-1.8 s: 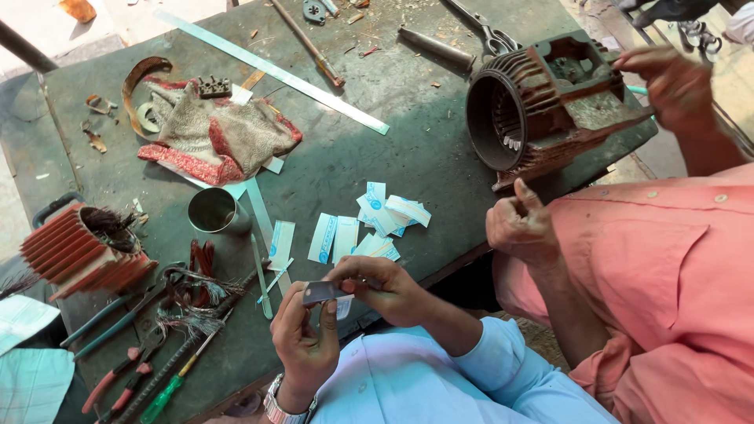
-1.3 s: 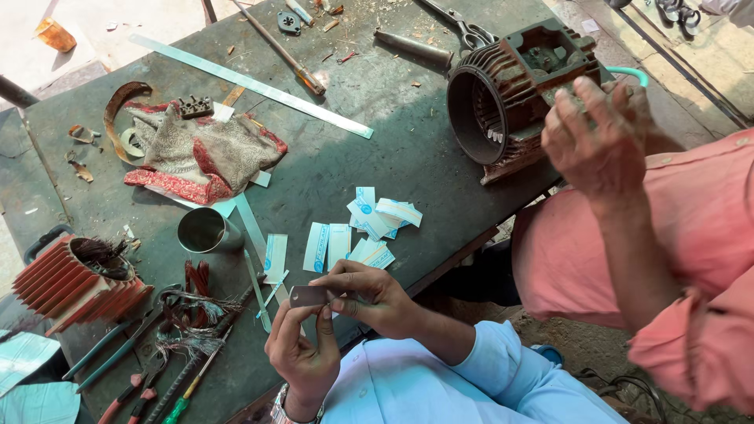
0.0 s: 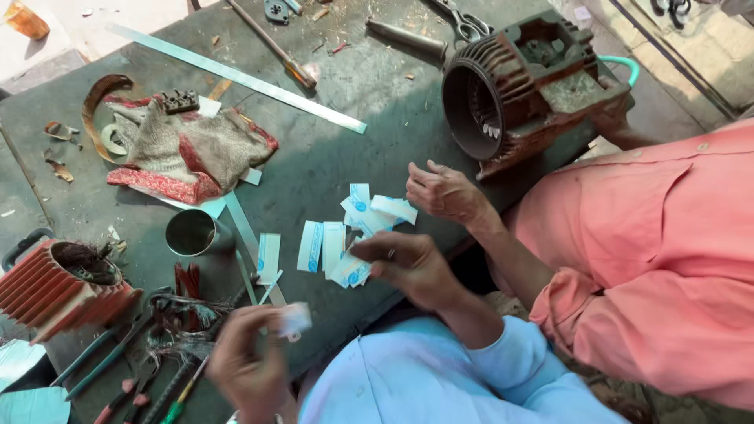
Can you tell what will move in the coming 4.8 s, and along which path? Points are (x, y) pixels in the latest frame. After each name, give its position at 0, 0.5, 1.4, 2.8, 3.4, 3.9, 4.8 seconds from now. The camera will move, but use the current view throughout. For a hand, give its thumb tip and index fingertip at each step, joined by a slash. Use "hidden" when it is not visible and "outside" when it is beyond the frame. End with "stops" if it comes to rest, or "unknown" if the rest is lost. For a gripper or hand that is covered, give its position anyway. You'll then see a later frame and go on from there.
white insulation paper strip with blue print: (293, 319) (335, 361) (280, 314) (299, 327) (262, 312) (307, 292) (311, 303)
flat metal blade with rounded end: (375, 251) (316, 318) (345, 276) hidden (342, 261) (348, 267) (347, 292)
left hand: (264, 325)/(263, 318) (340, 350)/(311, 318) (317, 331)/(319, 324) (335, 348)/(335, 347) (297, 340)/(292, 367) (315, 318)/(319, 325) (311, 320)/(309, 312)
right hand: (382, 275)/(371, 254) (337, 343)/(327, 320) (326, 308)/(339, 292) (331, 332)/(305, 326) (350, 288)/(335, 246) (339, 302)/(328, 246) (332, 312)/(327, 270)

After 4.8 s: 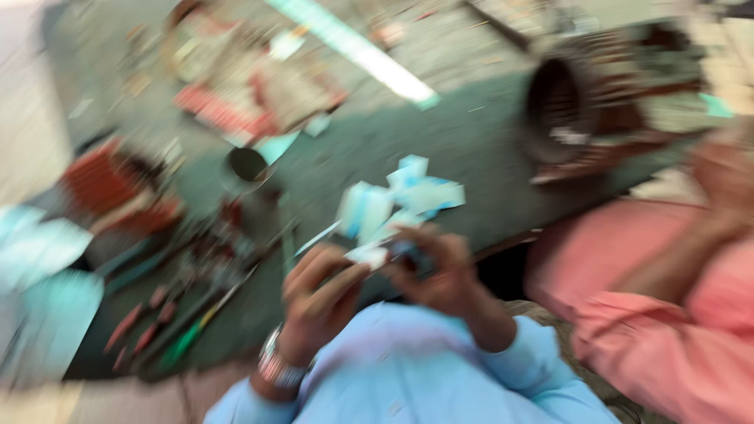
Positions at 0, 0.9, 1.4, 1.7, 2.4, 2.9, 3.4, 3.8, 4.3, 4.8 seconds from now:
white insulation paper strip with blue print: (369, 254) (360, 284) (373, 292) (373, 292) (380, 322) (379, 308) (324, 295) (357, 294) (368, 274) (340, 267)
flat metal blade with rounded end: (406, 252) (392, 274) (394, 270) (388, 286) (362, 283) (363, 269) (434, 235) (373, 266) (435, 227) (416, 259)
left hand: (364, 271)/(368, 263) (366, 283)/(368, 273) (368, 291)/(367, 283) (369, 293)/(370, 283) (370, 296)/(368, 288) (367, 292)/(367, 288) (315, 273)/(320, 269) (370, 290)/(358, 250) (371, 290)/(358, 247) (365, 283)/(369, 276)
right hand: (384, 268)/(394, 225) (387, 280)/(384, 258) (383, 292)/(389, 272) (388, 288)/(395, 282) (372, 307)/(352, 260) (378, 287)/(358, 261) (426, 261)/(415, 229) (384, 291)/(379, 259) (405, 257)/(411, 237) (387, 267)/(395, 256)

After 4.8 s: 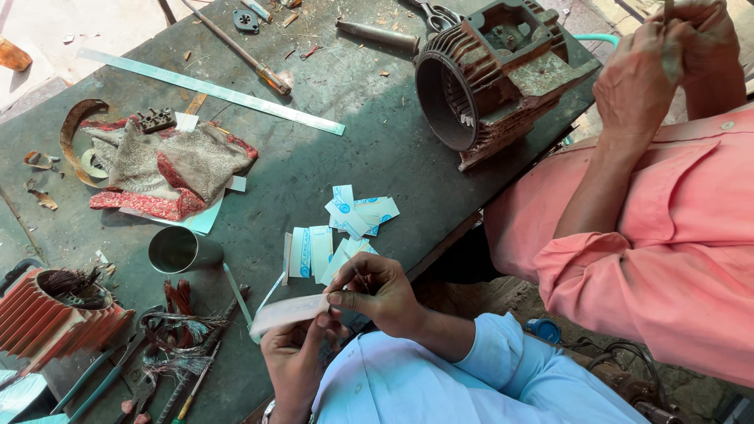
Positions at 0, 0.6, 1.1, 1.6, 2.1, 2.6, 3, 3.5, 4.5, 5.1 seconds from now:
white insulation paper strip with blue print: (291, 312) (308, 312) (309, 309) (304, 305) (324, 322) (313, 305) (342, 303) (340, 308) stops
flat metal blade with rounded end: (359, 280) (309, 288) (324, 290) (350, 215) (325, 261) (373, 246) (323, 287) (321, 289) (319, 288) (311, 285)
left hand: (323, 318)/(327, 310) (327, 315)/(327, 307) (339, 326)/(337, 326) (328, 334)/(327, 338) (279, 306)/(314, 309) (318, 298)/(324, 288) (345, 297)/(350, 284) (342, 295)/(351, 285) (347, 290)/(352, 288) (343, 290)/(345, 288)
right hand: (333, 298)/(339, 285) (334, 310)/(316, 285) (340, 313)/(326, 292) (365, 249)/(356, 218) (329, 289)/(314, 260) (377, 252)/(364, 224) (353, 290)/(346, 276) (353, 290)/(344, 279) (349, 284)/(332, 273) (347, 282)/(346, 281)

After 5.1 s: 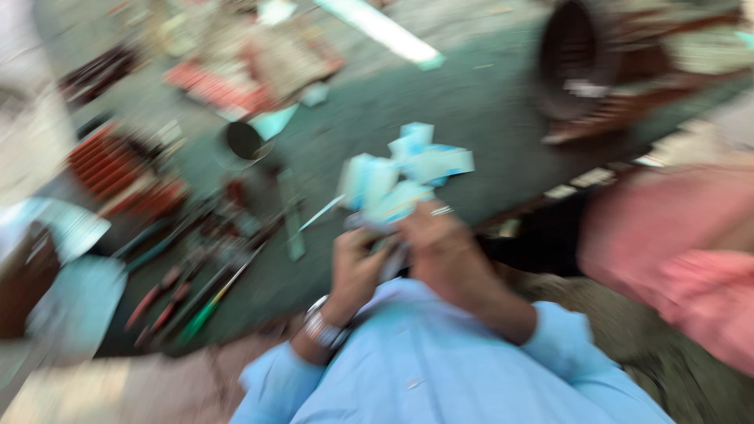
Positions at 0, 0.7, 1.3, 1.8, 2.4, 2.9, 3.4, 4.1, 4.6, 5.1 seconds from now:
white insulation paper strip with blue print: (394, 259) (396, 241) (416, 249) (431, 234) (443, 239) (441, 236) (464, 259) (546, 231) (509, 263) (481, 260)
flat metal blade with rounded end: (371, 226) (379, 209) (468, 197) (471, 239) (499, 196) (505, 212) (516, 212) (590, 237) (564, 224) (521, 227)
left hand: (397, 239)/(399, 237) (397, 222)/(398, 226) (412, 228)/(419, 217) (429, 228)/(430, 222) (442, 235)/(440, 228) (442, 241)/(439, 233) (459, 250)/(458, 243) (548, 228)/(544, 226) (516, 242)/(510, 243) (483, 243)/(477, 243)
right hand: (408, 233)/(407, 232) (402, 230)/(398, 202) (437, 238)/(438, 226) (441, 229)/(446, 222) (447, 235)/(446, 231) (452, 234)/(454, 234) (474, 247)/(474, 247) (560, 230)/(561, 230) (529, 249)/(521, 249) (493, 242)/(492, 243)

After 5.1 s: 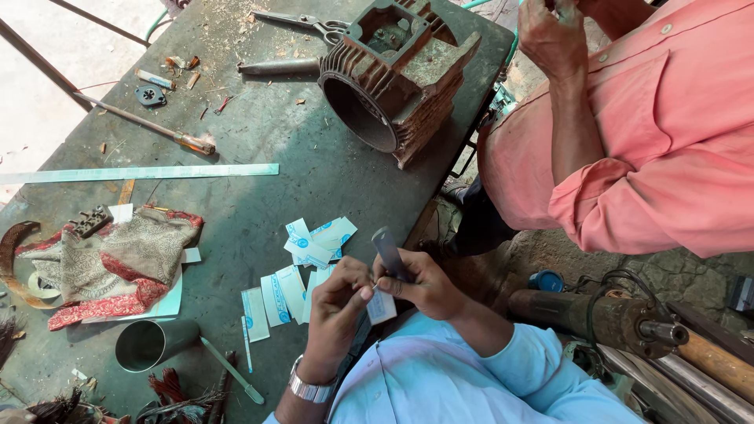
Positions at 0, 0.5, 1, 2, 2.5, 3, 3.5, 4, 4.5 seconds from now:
white insulation paper strip with blue print: (379, 304) (366, 294) (353, 298) (348, 304) (349, 294) (347, 299) (346, 294) (334, 307) (329, 305)
flat metal blade with rounded end: (391, 257) (392, 226) (378, 236) (381, 266) (386, 253) (327, 271) (330, 271) (334, 280) (326, 279)
left hand: (371, 290)/(369, 292) (351, 285)/(353, 283) (344, 291)/(343, 284) (342, 287)/(345, 290) (342, 294)/(340, 284) (337, 290)/(336, 288) (337, 289)/(329, 287) (335, 297)/(327, 296) (334, 294)/(328, 294)
right hand: (378, 284)/(381, 283) (366, 270)/(364, 272) (369, 279)/(361, 279) (348, 288)/(349, 284) (361, 279)/(360, 279) (345, 281)/(334, 273) (346, 278)/(328, 270) (337, 295)/(322, 265) (344, 291)/(325, 278)

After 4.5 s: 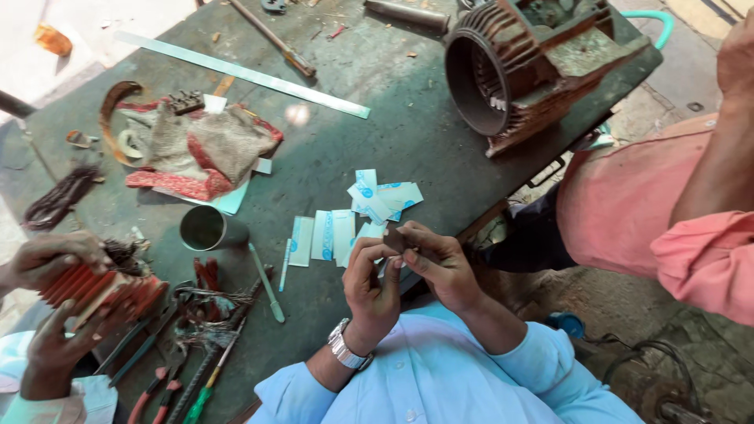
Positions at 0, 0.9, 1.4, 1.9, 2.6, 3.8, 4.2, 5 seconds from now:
white insulation paper strip with blue print: (390, 264) (344, 257) (389, 294) (392, 264) (372, 249) (359, 257) (356, 257) (370, 262)
flat metal blade with rounded end: (395, 239) (463, 205) (417, 250) (447, 235) (436, 236) hidden (369, 243) hidden
left hand: (399, 256)/(395, 254) (326, 244)/(331, 238) (391, 287)/(378, 258) (364, 272)/(332, 244) (379, 273)/(381, 271) (380, 279)/(379, 270) (377, 279)/(373, 270) (381, 286)/(380, 278)
right hand: (408, 257)/(393, 237) (469, 233)/(463, 212) (408, 286)/(409, 265) (421, 266)/(431, 255) (412, 272)/(419, 250) (389, 271)/(367, 265) (392, 264)/(372, 262) (405, 283)/(381, 265)

